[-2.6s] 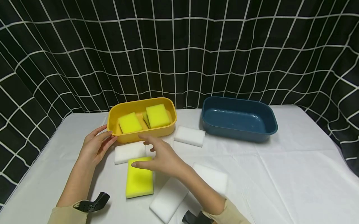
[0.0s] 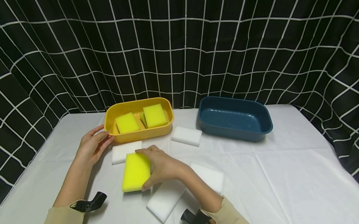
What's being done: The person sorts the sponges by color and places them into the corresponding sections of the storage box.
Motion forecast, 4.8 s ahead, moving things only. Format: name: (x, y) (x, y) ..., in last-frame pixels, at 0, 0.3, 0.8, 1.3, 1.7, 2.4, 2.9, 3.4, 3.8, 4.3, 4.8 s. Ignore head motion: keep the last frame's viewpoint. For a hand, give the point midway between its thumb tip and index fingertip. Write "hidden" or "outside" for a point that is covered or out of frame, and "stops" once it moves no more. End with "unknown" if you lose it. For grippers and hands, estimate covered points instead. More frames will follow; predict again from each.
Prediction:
yellow sponge: (137, 172) (136, 170) (137, 166) (136, 152) (134, 142) (133, 127) (131, 119) (130, 113) (128, 114) (129, 117) (131, 118)
right hand: (151, 164) (151, 163) (151, 159) (151, 147) (150, 137) (149, 124) (147, 117) (147, 112) stops

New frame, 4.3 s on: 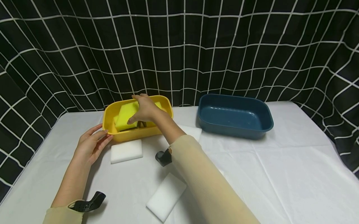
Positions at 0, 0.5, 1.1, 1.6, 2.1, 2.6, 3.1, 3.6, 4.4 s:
right hand: (143, 109) (144, 110) (147, 112) (159, 111) (176, 109) (195, 106) (213, 108) (225, 109) (240, 110)

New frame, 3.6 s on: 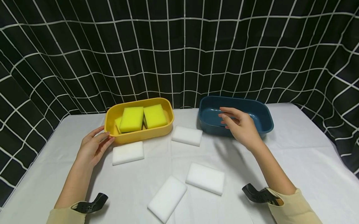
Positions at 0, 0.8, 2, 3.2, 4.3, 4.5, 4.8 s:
left hand: (121, 127) (121, 127) (119, 126) (128, 125) (137, 141) (140, 144) (142, 147)
right hand: (225, 111) (240, 112) (271, 111) (271, 119) stops

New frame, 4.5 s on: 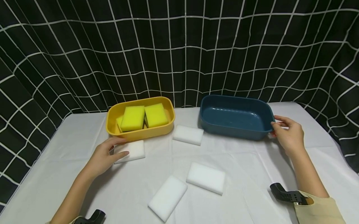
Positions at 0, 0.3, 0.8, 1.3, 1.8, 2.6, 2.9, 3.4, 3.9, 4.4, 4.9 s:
white sponge: (130, 152) (129, 152) (131, 152) (133, 151) (136, 150) (151, 146) (159, 144) (169, 139) (180, 131) (191, 123) (205, 117)
left hand: (141, 143) (143, 146) (142, 148) (144, 148) (146, 148) (159, 144) (167, 142) (175, 137) (185, 130) (194, 124) (207, 117)

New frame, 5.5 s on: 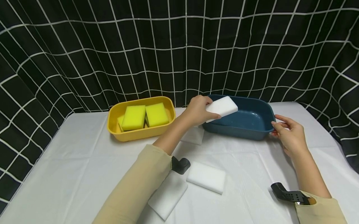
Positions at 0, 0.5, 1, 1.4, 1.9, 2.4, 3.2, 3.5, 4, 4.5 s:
white sponge: (220, 108) (228, 103) (228, 100) (221, 119) stops
left hand: (221, 110) (227, 106) (227, 105) (227, 103) (228, 105) (225, 107) (218, 116) (217, 125) (210, 135) (207, 141)

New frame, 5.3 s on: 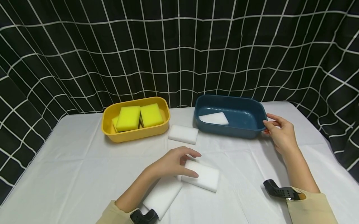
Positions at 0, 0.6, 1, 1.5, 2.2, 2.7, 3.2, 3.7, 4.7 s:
white sponge: (201, 176) (201, 176) (201, 174) (201, 165) (202, 149) (207, 133) (211, 120) (215, 114) (215, 106)
left hand: (204, 160) (203, 167) (203, 165) (203, 157) (203, 144) (207, 131) (212, 119) (215, 113) (215, 106)

